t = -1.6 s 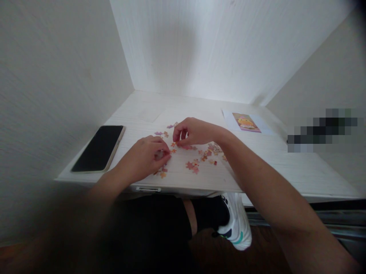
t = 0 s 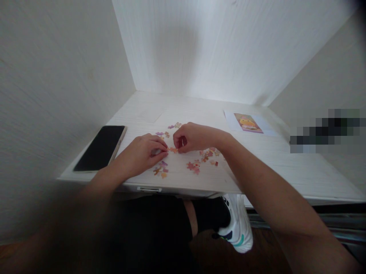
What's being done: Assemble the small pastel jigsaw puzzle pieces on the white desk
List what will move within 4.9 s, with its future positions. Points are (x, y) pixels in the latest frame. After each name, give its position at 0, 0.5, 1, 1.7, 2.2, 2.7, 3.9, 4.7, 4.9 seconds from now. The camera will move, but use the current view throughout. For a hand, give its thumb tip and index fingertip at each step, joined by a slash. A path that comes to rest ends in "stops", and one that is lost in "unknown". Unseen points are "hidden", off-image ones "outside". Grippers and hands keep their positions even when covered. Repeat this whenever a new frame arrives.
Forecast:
left hand: (168, 154)/(168, 154) (165, 156)/(166, 156) (165, 155)/(166, 156) (164, 155)/(165, 154) (167, 155)/(169, 153) (162, 166)/(165, 162) (153, 166)/(154, 155) (164, 161)/(171, 154) (165, 162)/(172, 154)
right hand: (183, 150)/(179, 151) (181, 148)/(179, 149) (182, 146)/(177, 149) (182, 146)/(179, 148) (183, 150)/(182, 150) (184, 149)/(182, 149) (174, 146)/(169, 146) stops

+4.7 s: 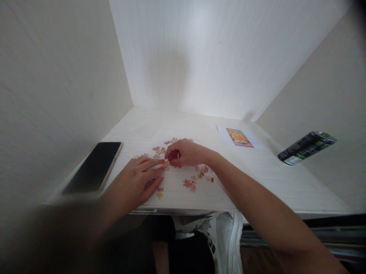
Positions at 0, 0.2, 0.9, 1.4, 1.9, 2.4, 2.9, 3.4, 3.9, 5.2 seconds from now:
pink-orange puzzle section: (166, 167) (166, 167) (167, 167) (166, 169) (163, 168) (160, 169) (160, 169) (159, 170) (159, 169) (165, 170)
left hand: (162, 179)/(168, 171) (162, 181)/(169, 171) (163, 180)/(169, 171) (162, 179)/(170, 173) (155, 170)/(160, 161) (155, 170)/(158, 170) (157, 171)/(159, 170) (157, 173)/(158, 172) (158, 173)/(158, 171) (150, 169)/(156, 163)
right hand: (173, 163)/(168, 162) (174, 163)/(168, 162) (173, 165)/(170, 161) (169, 158)/(168, 154) (163, 160)/(161, 156) (164, 172)/(165, 168) (167, 170)/(165, 170) (167, 168)/(162, 171) (167, 169)/(164, 169) (183, 168)/(177, 163)

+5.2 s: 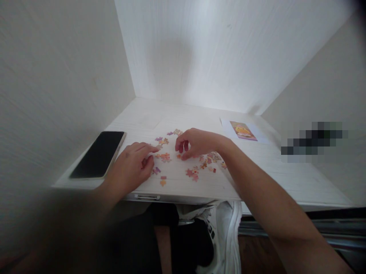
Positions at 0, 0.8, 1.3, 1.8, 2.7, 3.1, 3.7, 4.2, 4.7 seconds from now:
peach puzzle piece: (179, 156) (172, 154) (170, 158) (175, 155) (170, 158) (174, 157) stops
left hand: (152, 157)/(159, 153) (164, 169)/(171, 164) (165, 170)/(171, 165) (164, 166)/(171, 159) (156, 157)/(158, 156) (164, 169)/(163, 169) (166, 174)/(169, 168) (163, 165)/(157, 170) (119, 146)/(123, 143)
right hand: (185, 158)/(179, 153) (179, 155)/(174, 154) (178, 156)/(172, 159) (179, 152)/(173, 153) (175, 156)/(169, 158) (181, 145)/(178, 147) (179, 147)/(183, 145) (179, 149)/(187, 144) (177, 149)/(185, 145)

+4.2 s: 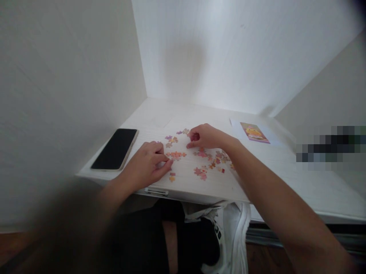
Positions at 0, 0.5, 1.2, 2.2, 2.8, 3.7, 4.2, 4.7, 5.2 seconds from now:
yellow-orange puzzle piece: hidden hidden hidden hidden hidden (185, 131) (171, 148) (182, 152) (183, 153)
left hand: (173, 162)/(167, 166) (133, 141)/(137, 139) (129, 157)/(122, 129) (145, 157)/(149, 152) (144, 157)/(151, 150) (142, 157)/(149, 156) (171, 155)/(173, 151) (179, 176)/(182, 162) (180, 176)/(181, 164)
right hand: (188, 147)/(195, 143) (186, 148)/(194, 145) (185, 149)/(196, 142) (185, 144)/(193, 138) (186, 144)/(192, 137) (185, 133)/(191, 133) (171, 153)/(170, 150) (184, 148)/(182, 149) (183, 149)/(181, 150)

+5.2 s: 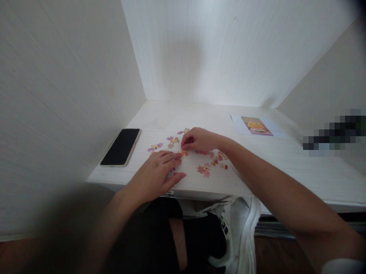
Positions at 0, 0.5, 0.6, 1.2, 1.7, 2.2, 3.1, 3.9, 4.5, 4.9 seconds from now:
yellow-orange puzzle piece: hidden hidden hidden hidden (155, 158) (154, 155) (169, 151) (177, 157) stops
left hand: (184, 176)/(184, 164) (184, 175)/(184, 164) (184, 175)/(184, 164) (148, 153)/(156, 146) (155, 161)/(159, 158) (155, 159)/(156, 155) (168, 156)/(171, 148) (176, 163)/(177, 162) stops
right hand: (185, 148)/(183, 150) (185, 151)/(183, 151) (185, 150)/(183, 151) (185, 156)/(182, 150) (187, 159)/(181, 151) (187, 159)/(181, 152) (183, 160)/(177, 153) (182, 160)/(179, 157) stops

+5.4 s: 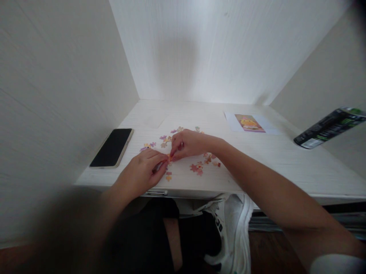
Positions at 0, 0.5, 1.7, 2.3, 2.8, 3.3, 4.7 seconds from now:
yellow puzzle piece: hidden hidden (148, 153) (145, 154) (144, 154) (165, 150) (164, 153)
left hand: (167, 165)/(171, 163) (163, 168)/(170, 165) (135, 157)/(142, 153) (144, 156)/(151, 151) (146, 157)/(151, 152) (170, 153)/(167, 148) (163, 151)/(166, 148)
right hand: (173, 160)/(170, 158) (176, 168)/(171, 158) (172, 149)/(177, 152) (176, 161)/(174, 153) (179, 162)/(177, 154) stops

